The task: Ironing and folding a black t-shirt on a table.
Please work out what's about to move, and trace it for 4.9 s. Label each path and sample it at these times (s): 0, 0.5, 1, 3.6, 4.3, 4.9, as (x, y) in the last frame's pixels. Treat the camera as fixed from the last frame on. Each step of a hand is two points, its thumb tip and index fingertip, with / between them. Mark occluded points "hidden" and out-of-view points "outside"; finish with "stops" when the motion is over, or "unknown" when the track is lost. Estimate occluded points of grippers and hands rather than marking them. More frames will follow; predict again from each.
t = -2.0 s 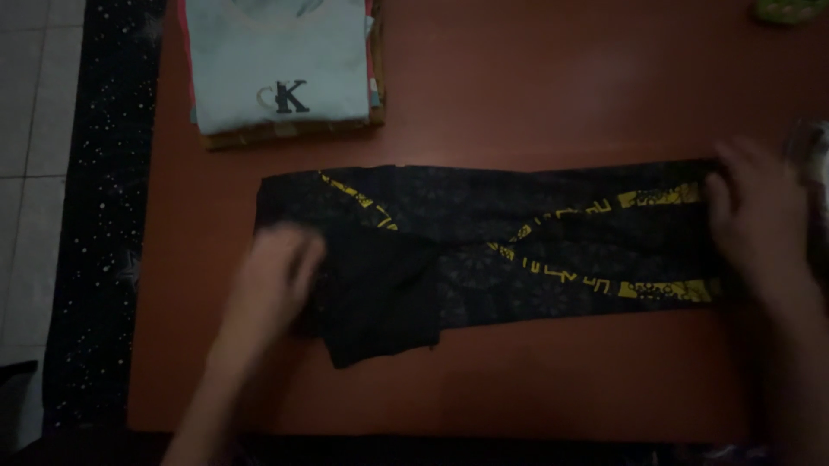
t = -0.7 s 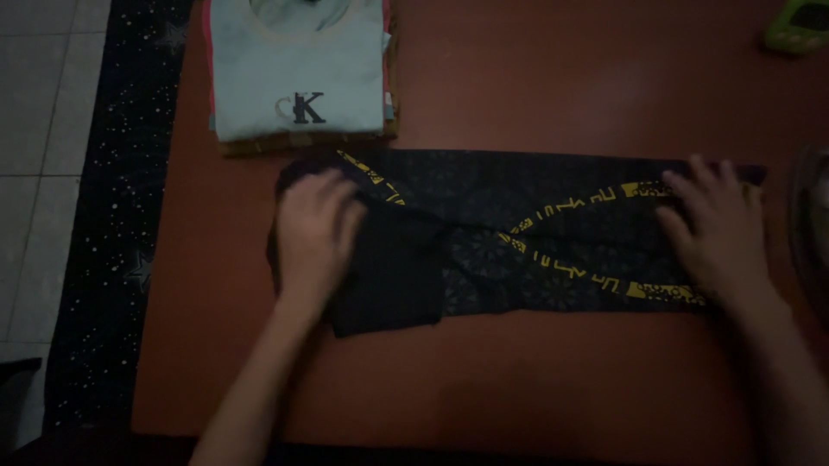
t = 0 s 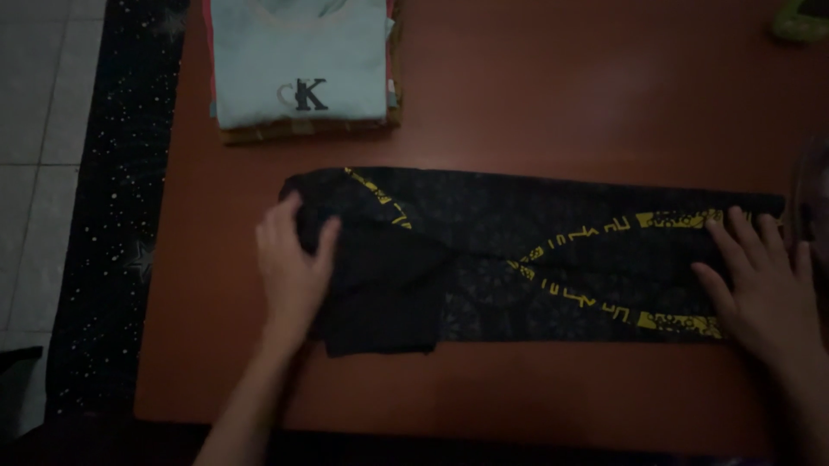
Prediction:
black and chrome clothes iron: (816, 194) (816, 194) (816, 194) (703, 178) (717, 227) (434, 222)
left hand: (352, 233)/(320, 199) (307, 175)/(303, 180) (316, 149)/(299, 129) (403, 326)/(401, 296) (406, 271)/(370, 207) (333, 239)/(323, 211)
right hand: (702, 272)/(720, 225) (701, 275)/(720, 230) (697, 271)/(715, 226) (740, 222)/(756, 190) (653, 223)/(670, 204) (468, 213)/(471, 171)

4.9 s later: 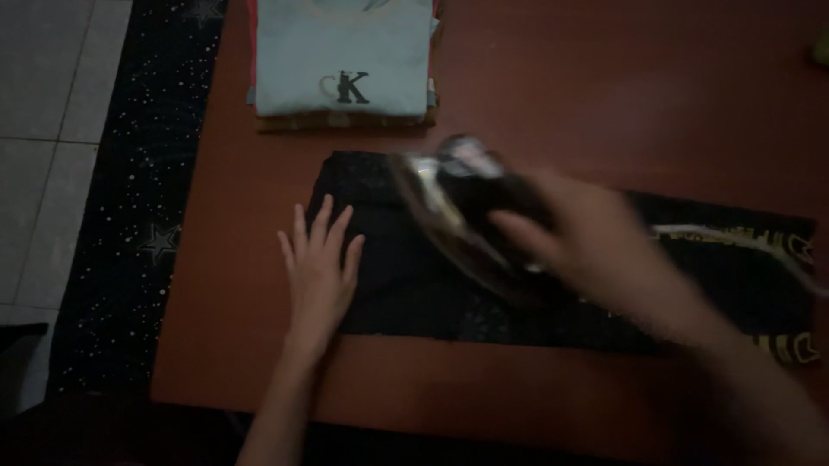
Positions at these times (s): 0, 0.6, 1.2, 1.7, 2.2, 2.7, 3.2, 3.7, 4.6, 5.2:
black t-shirt with yellow print: (551, 272) (551, 272) (551, 272) (551, 272) (551, 272) (548, 259) (480, 247) (479, 243) (479, 244) (477, 233)
black and chrome clothes iron: (499, 227) (469, 252) (646, 263) (799, 216) outside outside outside outside outside outside
left hand: (358, 239)/(348, 210) (349, 237)/(342, 206) (446, 229)/(422, 179) (446, 231)/(422, 179) (444, 234)/(419, 181) (444, 227)/(425, 178) (515, 205)/(497, 193) (531, 186)/(542, 156) (511, 319)/(519, 312) (519, 278)/(507, 269)
right hand: (503, 219)/(505, 178) (442, 254)/(465, 232) (620, 262)/(648, 244) unknown

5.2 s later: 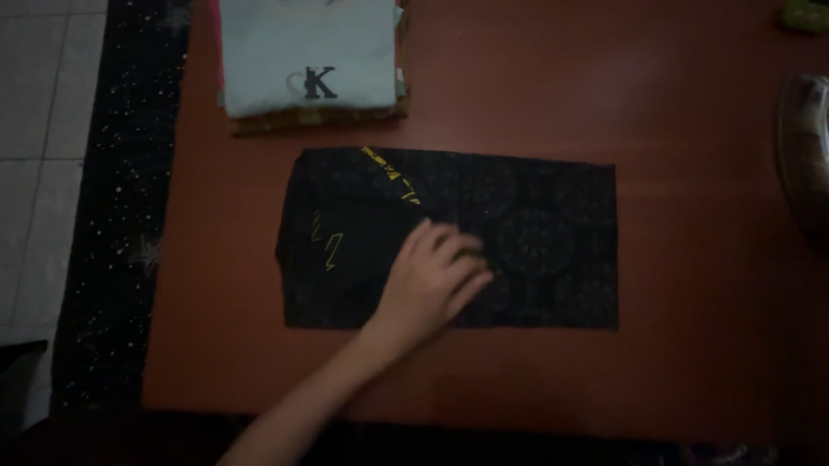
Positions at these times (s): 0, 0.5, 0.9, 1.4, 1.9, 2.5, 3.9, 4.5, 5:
black t-shirt with yellow print: (448, 241) (448, 241) (448, 241) (448, 241) (448, 241) (448, 241) (458, 239) (502, 233) (570, 234)
black and chrome clothes iron: (800, 173) (783, 178) (540, 221) (547, 170) (519, 259) (575, 263) (752, 188) (783, 201) (783, 201)
left hand: (485, 279)/(474, 270) (495, 274)/(470, 195) (484, 285)/(423, 192) (484, 283)/(425, 190) (415, 189)/(417, 152) (459, 227)/(467, 197) (344, 246)/(277, 215) (435, 196)/(433, 166) (561, 180)/(566, 157)

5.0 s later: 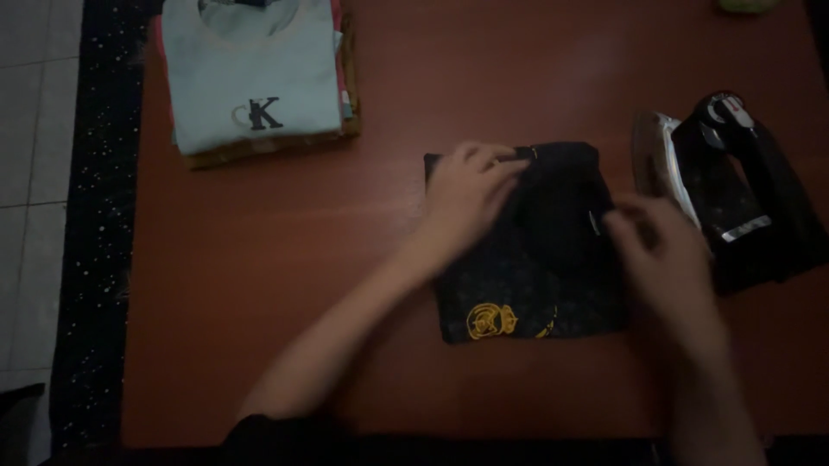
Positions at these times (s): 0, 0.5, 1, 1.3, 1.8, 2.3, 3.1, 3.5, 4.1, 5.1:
black t-shirt with yellow print: (528, 243) (482, 243) (487, 233) (481, 246) stops
black and chrome clothes iron: (725, 194) (725, 194) (719, 200) (597, 229) (540, 171) (495, 207) (450, 265) (453, 262) (515, 191) (473, 247)
left hand: (514, 192)/(518, 169) (445, 279)/(428, 248) (516, 344)/(533, 305) (472, 334)/(469, 326) (469, 339)/(473, 331) (305, 260)/(341, 266) (471, 403)/(452, 380) (458, 338)/(457, 323) (455, 339)/(459, 321) (443, 345)/(445, 331)
right hand: (613, 219)/(615, 200) (557, 264)/(567, 250) (718, 165)/(749, 151) (623, 226)/(649, 194) (528, 153)/(568, 134) (502, 215)/(525, 179) (449, 261)/(474, 235) (448, 259)/(475, 237) (505, 176)/(538, 158) (474, 246)/(498, 227)

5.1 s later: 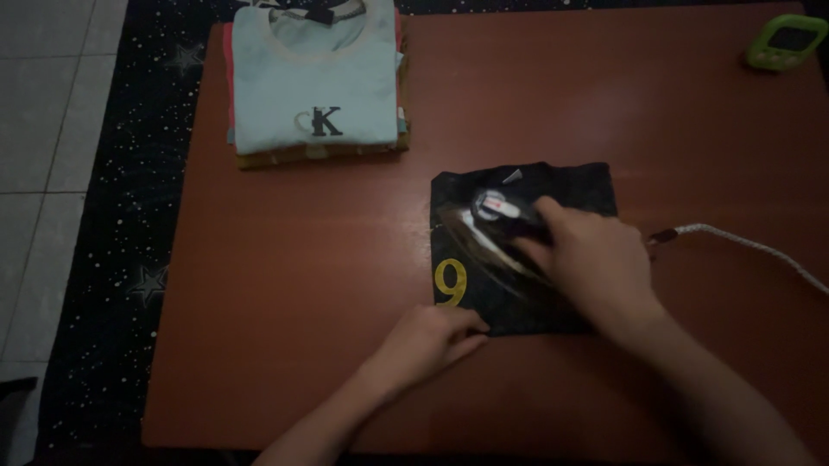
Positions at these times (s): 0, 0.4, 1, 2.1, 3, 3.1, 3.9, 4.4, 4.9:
black and chrome clothes iron: (521, 246) (529, 233) (581, 194) (508, 273) (586, 191) (587, 191) (508, 280) (524, 239) (556, 213)
right hand: (519, 246)/(543, 230) (520, 226)/(547, 205) (574, 171)/(615, 160) (502, 272)/(528, 254) (581, 167)/(618, 156) (580, 164)/(618, 153) (501, 279)/(521, 258) (521, 236)/(544, 213) (554, 201)/(577, 178)

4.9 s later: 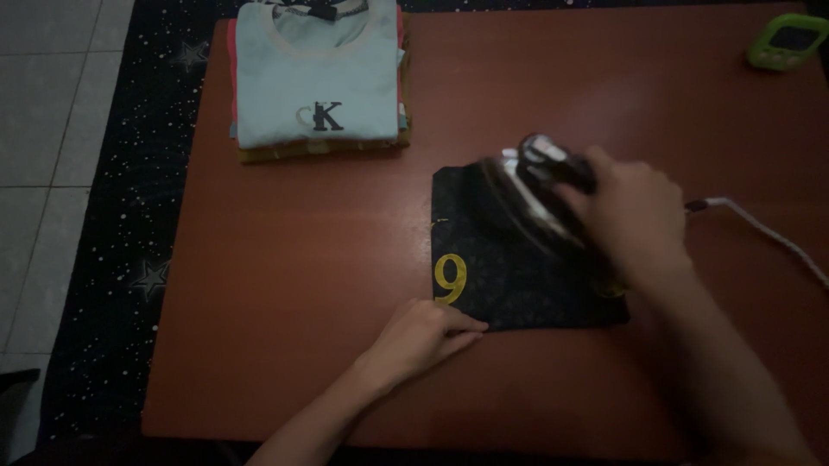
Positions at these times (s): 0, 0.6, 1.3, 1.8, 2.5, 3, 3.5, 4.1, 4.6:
black and chrome clothes iron: (561, 207) (588, 210) (507, 270) (534, 223) (597, 183) (597, 197) (491, 298) (486, 223) (495, 170)
left hand: (475, 338)/(483, 326) (476, 339)/(483, 328) (475, 335)/(482, 327) (475, 335)/(483, 324) (475, 335)/(482, 326) (450, 333)/(444, 323) (446, 325)/(433, 325) (443, 323)/(433, 330) (442, 320)/(432, 333)
right hand: (559, 195)/(582, 172) (592, 198)/(620, 181) (506, 270)/(531, 249) (530, 219)/(554, 197) (588, 160)/(630, 151) (602, 180)/(631, 159) (483, 303)/(500, 276) (468, 224)/(494, 206) (474, 153)/(505, 145)

